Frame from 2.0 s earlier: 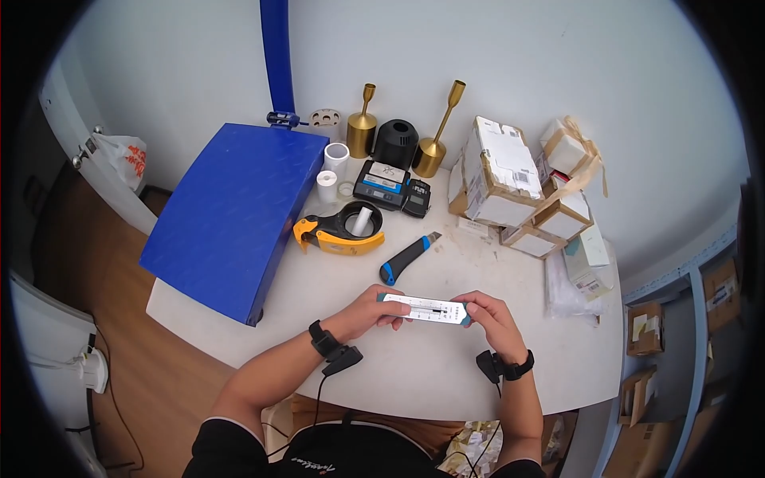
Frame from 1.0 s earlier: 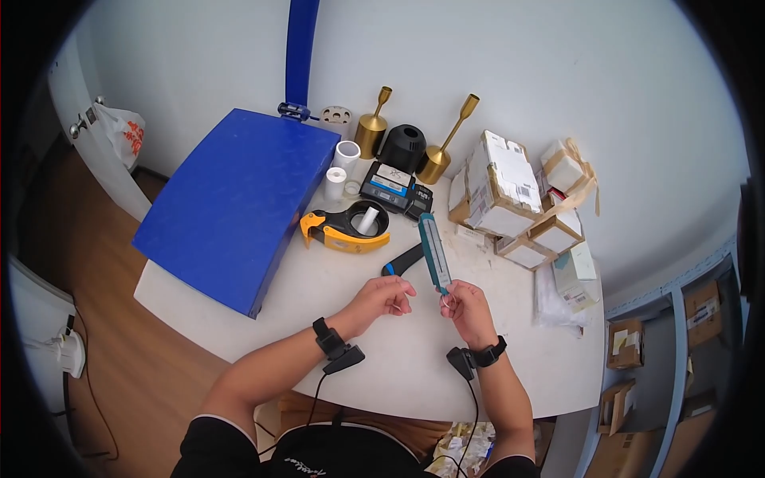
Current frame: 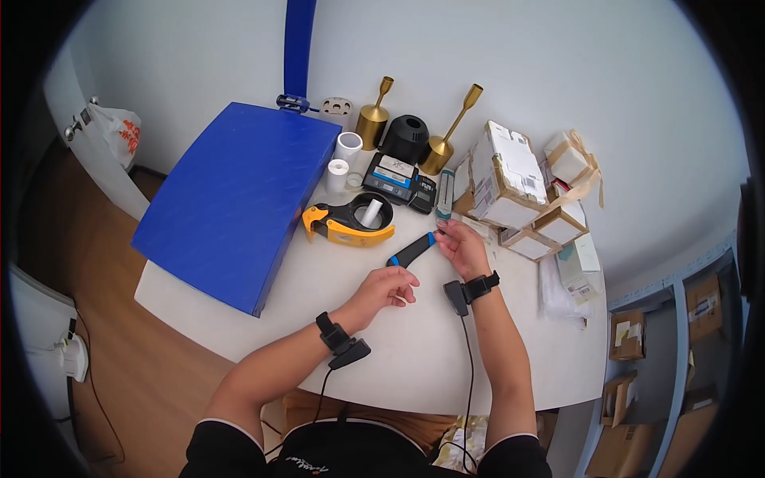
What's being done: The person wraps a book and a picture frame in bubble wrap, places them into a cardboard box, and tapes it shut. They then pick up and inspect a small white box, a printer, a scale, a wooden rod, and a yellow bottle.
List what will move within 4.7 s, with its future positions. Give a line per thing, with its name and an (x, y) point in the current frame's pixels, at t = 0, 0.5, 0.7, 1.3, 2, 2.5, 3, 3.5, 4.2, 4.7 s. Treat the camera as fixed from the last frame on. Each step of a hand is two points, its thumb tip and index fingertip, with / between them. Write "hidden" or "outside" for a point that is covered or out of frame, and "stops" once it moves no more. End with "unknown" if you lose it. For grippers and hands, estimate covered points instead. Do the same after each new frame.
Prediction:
wooden rod: hidden hidden hidden (590, 324) (590, 324) (590, 324) (590, 324) (596, 308) (610, 317) (611, 345)
left hand: (409, 277)/(415, 286) (401, 266)/(412, 278) (395, 262)/(410, 273) (397, 266)/(412, 276) stops
right hand: (452, 224)/(448, 221) (482, 274)/(474, 270) (511, 286)/(503, 282) (552, 293)/(551, 290) (566, 305)/(567, 304) (570, 307)/(565, 306) (583, 330)/(592, 328) (588, 327)/(582, 332) (597, 344)/(590, 348) (573, 338)/(570, 345)

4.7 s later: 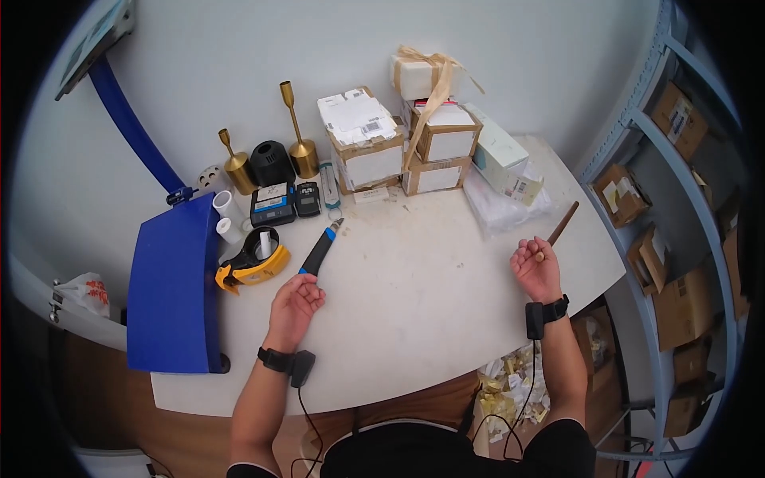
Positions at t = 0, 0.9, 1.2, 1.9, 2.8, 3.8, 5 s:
wooden rod: (559, 228) (329, 289) (334, 277) (351, 278) (356, 281) (450, 159) (556, 219)
left hand: (295, 278)/(312, 280) (297, 280)/(306, 270) (291, 276)/(298, 267) (313, 302)/(303, 287) (311, 309)/(301, 294) (298, 278)/(309, 281) (303, 280)/(312, 282)
right hand: (537, 239)/(536, 249) (410, 292)/(422, 294) (416, 272)/(424, 261) (449, 247)/(449, 233) (445, 256)/(443, 241) (508, 228)/(509, 230) (553, 202)/(552, 190)

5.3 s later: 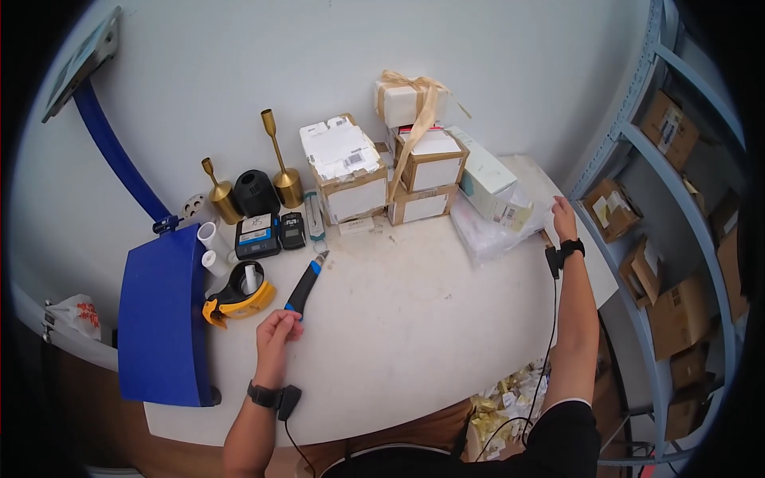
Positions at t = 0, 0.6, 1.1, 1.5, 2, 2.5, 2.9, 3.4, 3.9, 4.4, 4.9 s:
tall white product box: (489, 179) (479, 167) (515, 176) (521, 274) (353, 345) (338, 287) (330, 275) (313, 286) (297, 302) (313, 286) (304, 293)
left hand: (289, 316)/(298, 318) (289, 317)/(299, 319) (287, 316)/(297, 317) (289, 317)/(297, 318) (288, 346)/(309, 312) (290, 345)/(288, 294) (312, 361)/(293, 294) (274, 344)/(276, 292) (259, 333)/(252, 302) (246, 330)/(231, 303) (270, 350)/(247, 307)
right hand: (550, 203)/(550, 197) (480, 203)/(505, 164) (535, 204)/(552, 172) (575, 307)/(568, 231) (428, 340)/(346, 303) (376, 292)/(452, 236) (331, 348)/(348, 264) (360, 343)/(348, 262) (362, 345)/(343, 275) (378, 331)/(367, 266) (372, 329)/(362, 257)

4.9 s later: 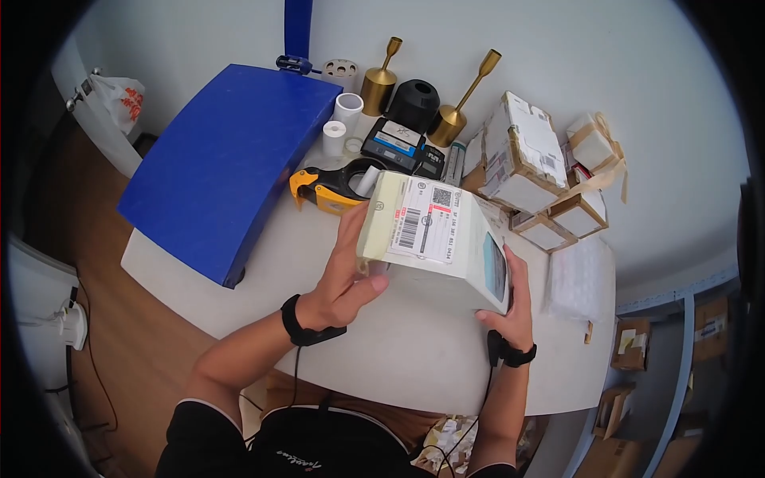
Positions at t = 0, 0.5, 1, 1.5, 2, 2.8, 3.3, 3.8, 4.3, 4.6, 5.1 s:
tall white product box: (442, 243) (435, 245) (428, 245) (436, 276) (442, 271) (450, 276) (447, 281) (447, 285) (497, 279) (508, 271) (569, 281)
clear bubble wrap sheet with white label: hidden hidden hidden hidden hidden hidden hidden hidden (397, 272) (400, 273) (438, 280)
left hand: (380, 281)/(398, 222) (390, 311)/(385, 303) (386, 276)/(405, 243) (379, 288)/(398, 260) (371, 265)/(378, 236) (387, 271)/(383, 237) (377, 300)/(380, 276) (377, 299)/(381, 280) (382, 257)/(394, 243) (384, 263)/(397, 243) (374, 264)/(392, 244)
right hand: (475, 318)/(505, 247) (473, 315)/(507, 249) (469, 319)/(506, 254) (482, 325)/(527, 256) (512, 308)/(521, 257) (513, 303)/(511, 271) (511, 311)/(509, 275) (509, 317)/(515, 269) (581, 291)/(563, 268) (548, 297)/(525, 267) (594, 304)/(582, 275)

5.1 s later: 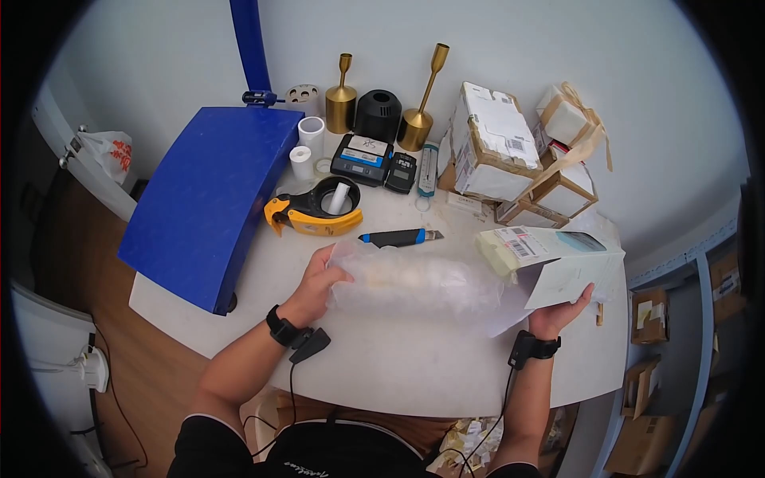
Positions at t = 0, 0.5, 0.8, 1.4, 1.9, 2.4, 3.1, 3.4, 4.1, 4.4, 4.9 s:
tall white product box: (562, 265) (588, 261) (590, 260) (593, 261) (575, 251) (546, 284) stops
clear bubble wrap sheet with white label: (415, 284) (409, 274) (415, 267) (419, 273) (427, 256) (432, 276) (425, 289) (425, 290) (431, 302) (427, 301) (424, 305)
yellow bottle with orange cap: hidden hidden hidden hidden hidden hidden (422, 260) (426, 263) (433, 298) (426, 297) (422, 302)
left hand: (348, 278)/(364, 256) (357, 264)/(362, 250) (359, 260)/(340, 226) (380, 306)/(395, 281) (371, 301)/(382, 252) (387, 305)/(379, 280) (378, 278)/(367, 288) (371, 265)/(367, 261) (395, 321)/(397, 297) (403, 333)/(398, 299) (402, 334)/(399, 282)
right hand: (593, 284)/(577, 256) (608, 298)/(595, 271) (614, 302)/(604, 272) (605, 298)/(585, 278) (573, 281)/(547, 263) (489, 310)/(501, 255) (445, 342)/(462, 323) (442, 355)/(448, 311) (439, 328)/(446, 289) (437, 339)/(444, 295) (431, 352)/(431, 299)

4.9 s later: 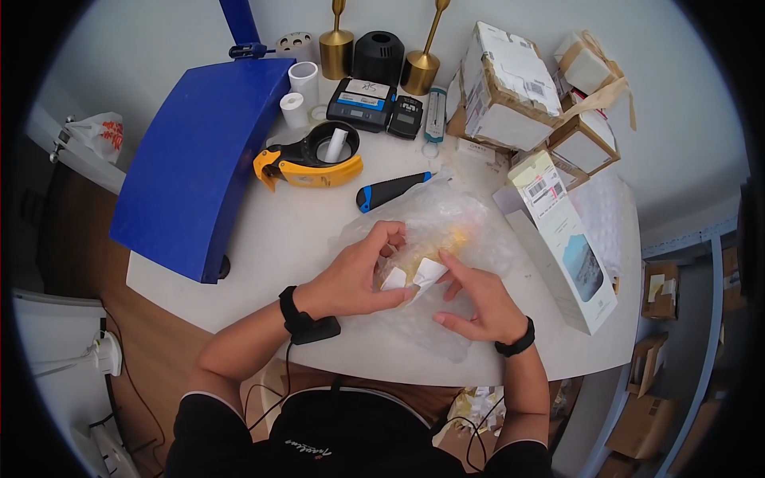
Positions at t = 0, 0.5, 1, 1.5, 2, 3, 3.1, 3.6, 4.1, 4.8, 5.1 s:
clear bubble wrap sheet with white label: (433, 263) (429, 259) (429, 261) (436, 261) (440, 260) (451, 249) (449, 249) (451, 236) (437, 242) (432, 248) (435, 253)
yellow bottle with orange cap: (430, 259) (422, 245) (422, 243) (439, 267) (439, 266) (432, 250) (424, 250) (403, 237) (380, 231) (376, 238) (381, 247)
left hand: (408, 296)/(404, 237) (394, 264)/(401, 226) (383, 250)/(401, 227) (398, 299)/(418, 252) (396, 289)/(418, 248) (392, 260)/(419, 241) (396, 249)/(419, 243) (384, 256)/(414, 235) (358, 216)/(398, 224) (348, 215)/(394, 219) (381, 250)/(400, 234)
right hand: (441, 317)/(441, 256) (444, 315)/(448, 287) (457, 285)/(464, 260) (469, 274)/(502, 221) (497, 261)/(503, 237) (452, 295)/(461, 262) (446, 302)/(455, 258) (443, 309)/(453, 269) (444, 305)/(460, 287) (485, 294)/(483, 284) (504, 294)/(500, 291)

